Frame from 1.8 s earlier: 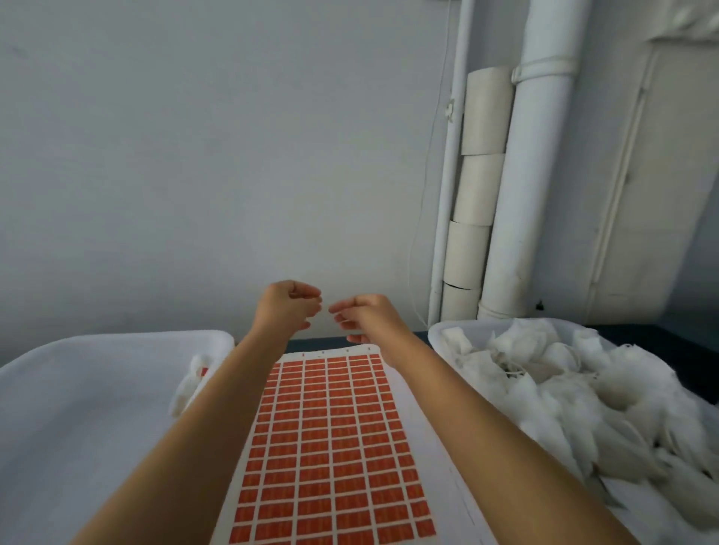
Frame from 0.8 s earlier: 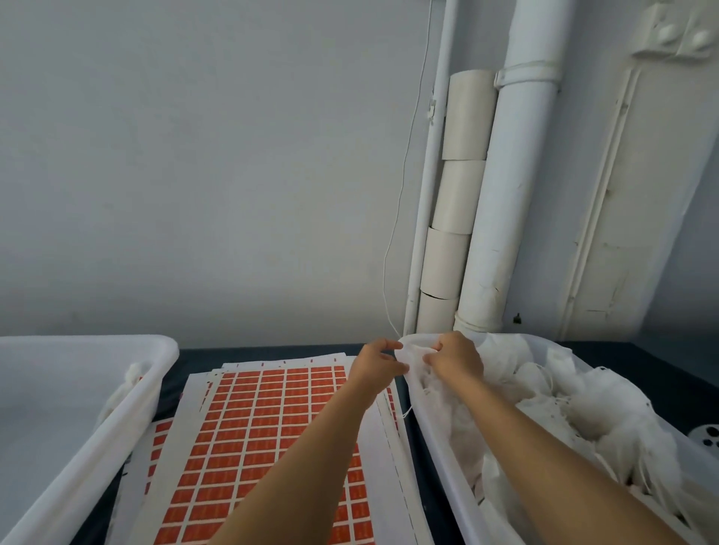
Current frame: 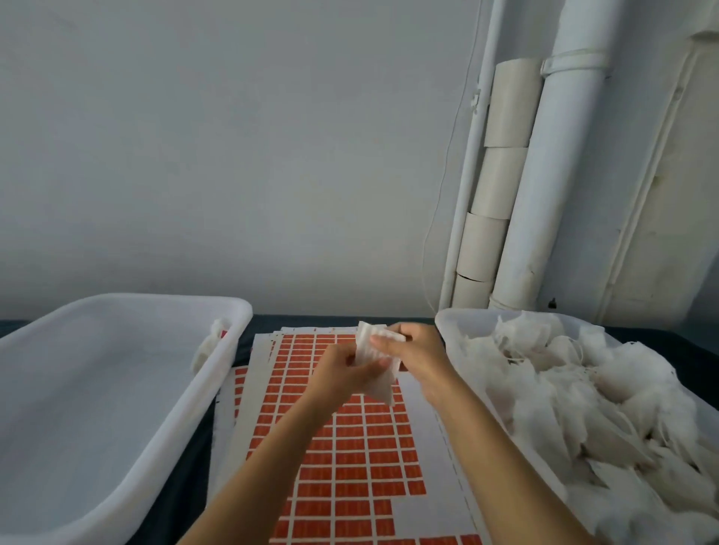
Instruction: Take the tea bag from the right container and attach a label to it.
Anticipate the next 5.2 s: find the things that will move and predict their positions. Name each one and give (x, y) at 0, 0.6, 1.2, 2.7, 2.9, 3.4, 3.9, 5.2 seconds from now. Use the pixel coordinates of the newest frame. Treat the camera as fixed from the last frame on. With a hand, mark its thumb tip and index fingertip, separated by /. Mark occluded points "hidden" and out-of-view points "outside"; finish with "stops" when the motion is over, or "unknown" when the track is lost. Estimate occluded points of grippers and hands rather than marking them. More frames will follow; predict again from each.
white tea bag: (376, 360) (351, 407) (350, 413) (349, 420) (350, 420) (347, 425) (352, 420) (359, 435)
left hand: (386, 357)/(381, 358) (359, 395)/(346, 383) (373, 392)/(366, 394) (346, 382)/(366, 381) (346, 389)/(358, 376) (356, 400)/(357, 382) (355, 396)/(361, 380) (373, 412)/(362, 383)
right hand: (370, 333)/(376, 335) (377, 390)/(376, 389) (368, 400)/(372, 400) (350, 417)/(358, 417) (353, 417)/(358, 416) (353, 416)/(352, 415) (364, 404)/(362, 406) (364, 398)/(368, 401)

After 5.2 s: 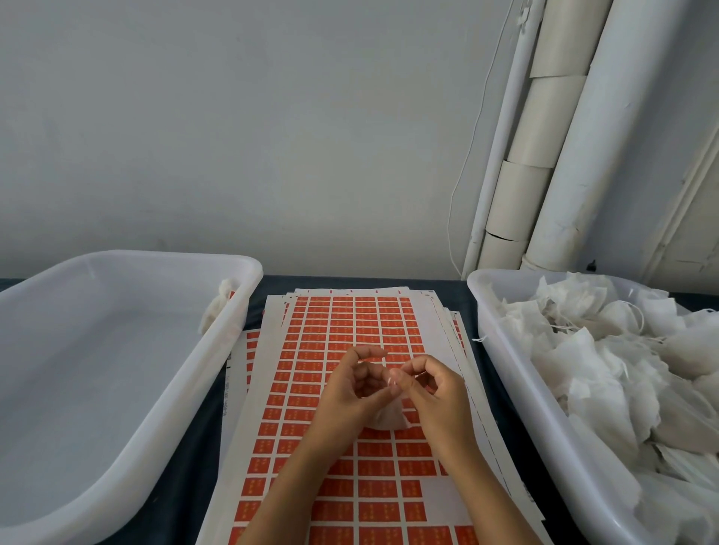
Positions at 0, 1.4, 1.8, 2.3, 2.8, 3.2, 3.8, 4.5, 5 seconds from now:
white tea bag: (388, 409) (379, 414) (384, 404) (376, 396) (375, 390) (372, 390) (377, 382) (386, 399) (388, 401)
left hand: (403, 383)/(389, 351) (381, 381)/(380, 363) (398, 389)/(399, 374) (393, 378)/(392, 380) (383, 365)/(388, 377) (381, 366)/(395, 383) (385, 367)/(387, 388) (396, 385)/(389, 409) (399, 390)/(391, 412)
right hand: (392, 367)/(396, 371) (385, 381)/(381, 374) (398, 367)/(397, 365) (406, 360)/(402, 361) (431, 353)/(422, 358) (379, 380)/(378, 369) (383, 370)/(393, 389) (436, 449)/(434, 441) (438, 477)/(425, 447)

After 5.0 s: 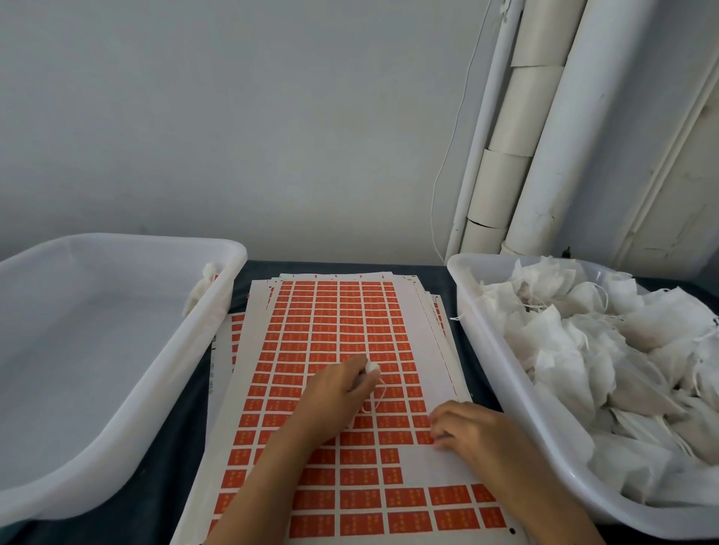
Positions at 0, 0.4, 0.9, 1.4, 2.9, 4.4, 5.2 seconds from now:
right hand: (415, 443)/(404, 417) (424, 501)/(423, 457) (418, 465)/(413, 429) (423, 495)/(423, 449) (427, 496)/(425, 446) (422, 461)/(401, 424) (422, 448)/(405, 416)

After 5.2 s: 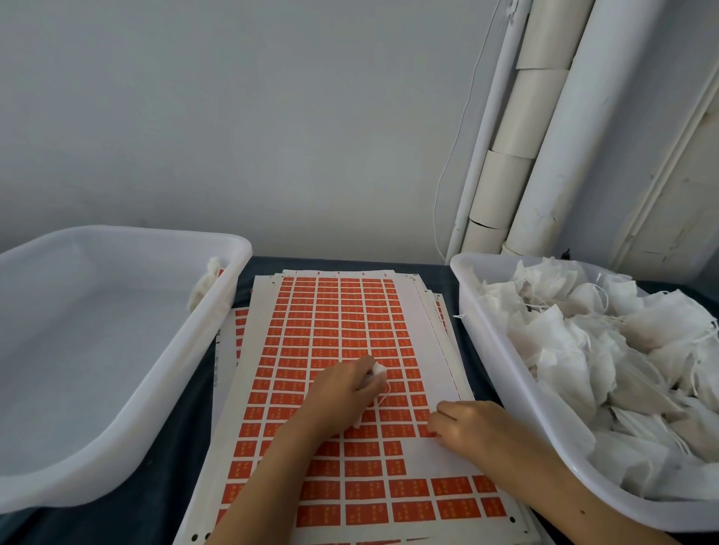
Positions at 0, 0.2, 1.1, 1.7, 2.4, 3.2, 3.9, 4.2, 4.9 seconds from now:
white tea bag: (376, 376) (377, 376) (377, 376) (375, 376) (357, 370) (341, 363) (347, 382) (350, 385) (346, 395)
red label: (417, 430) (417, 430) (421, 428) (408, 419) (419, 337) (389, 324) (376, 341) stops
left hand: (388, 370)/(379, 385) (388, 370)/(382, 381) (388, 370)/(382, 379) (387, 368)/(381, 382) (371, 337)/(378, 361) (361, 327)/(368, 332) (373, 337)/(386, 345) (378, 344)/(377, 336) (371, 331)/(378, 340)
right hand: (425, 443)/(408, 411) (419, 440)/(402, 405) (431, 488)/(419, 436) (398, 398)/(399, 401) (410, 335)/(424, 311) (395, 322)/(399, 314) (384, 330)/(378, 331) (390, 327)/(387, 328) (388, 329)/(386, 332)

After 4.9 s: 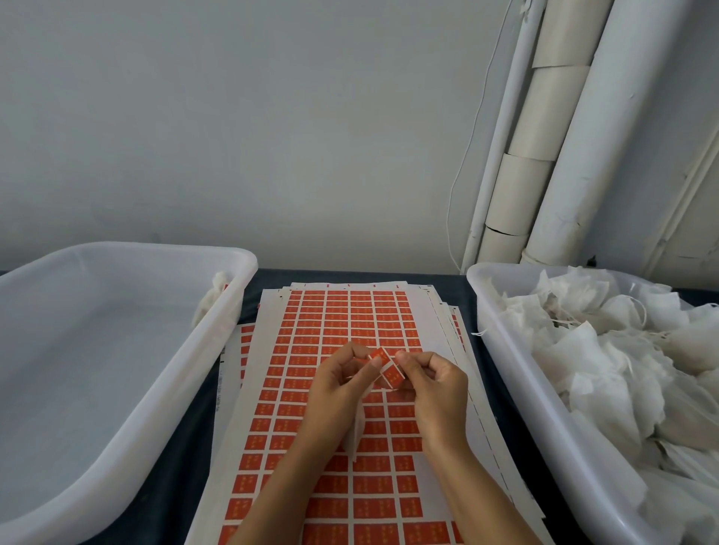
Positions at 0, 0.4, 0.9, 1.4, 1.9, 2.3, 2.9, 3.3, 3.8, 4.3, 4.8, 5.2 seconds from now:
red label: (386, 367) (388, 369) (393, 372) (393, 373) (387, 375) (390, 379) (396, 372) (384, 369) (388, 372) (390, 380) (392, 375) (392, 382)
left hand: (381, 353)/(389, 363) (381, 355)/(387, 371) (391, 366)/(390, 378) (393, 367)/(389, 378) (391, 371)/(391, 380) (392, 378)/(392, 382) (389, 368)/(401, 391) (385, 365)/(386, 376) (387, 379)/(389, 387) (391, 381)/(396, 393) (387, 374)/(393, 384) (390, 380)/(397, 388)
right hand: (401, 349)/(398, 352) (398, 350)/(400, 352) (400, 348)/(402, 349) (401, 348)/(402, 351) (412, 339)/(411, 335) (386, 370)/(392, 369) (401, 368)/(400, 369) (389, 377)/(392, 361) (392, 366)/(394, 372) (391, 366)/(394, 373) (395, 361)/(397, 368) (392, 367)/(397, 373)

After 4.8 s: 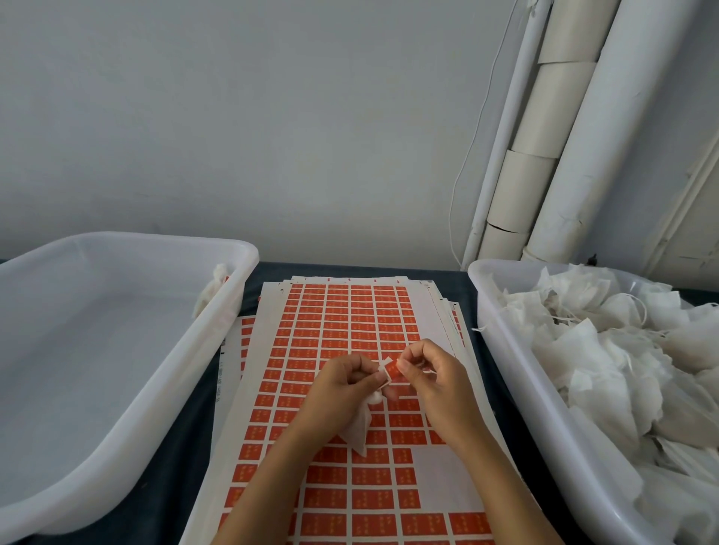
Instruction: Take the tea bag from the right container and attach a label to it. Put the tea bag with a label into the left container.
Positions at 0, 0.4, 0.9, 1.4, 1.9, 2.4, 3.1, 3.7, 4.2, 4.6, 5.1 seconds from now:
white tea bag: (358, 426) (356, 429) (356, 429) (357, 424) (358, 423) (360, 419) (357, 405) (310, 239) (192, 275) (198, 297) (202, 300)
red label: (392, 369) (392, 376) (393, 377) (388, 371) (387, 374) (392, 367) (354, 295) (321, 231) (246, 261) (203, 279) (213, 275)
left hand: (387, 367)/(392, 378) (390, 374)/(397, 382) (391, 377)/(398, 381) (398, 378)/(393, 378) (392, 378)/(398, 385) (380, 368)/(389, 385) (358, 404)/(352, 393) (291, 243)/(294, 240) (184, 295)/(186, 281) (195, 326)/(205, 320) (238, 235)/(251, 231)
right hand: (395, 355)/(397, 361) (392, 360)/(397, 367) (394, 360)/(398, 367) (388, 364)/(395, 368) (385, 366)/(388, 380) (394, 358)/(387, 372) (359, 383)/(368, 387) (320, 250)/(328, 245) (226, 270)/(206, 275) (211, 279)/(217, 286) (274, 259)/(251, 257)

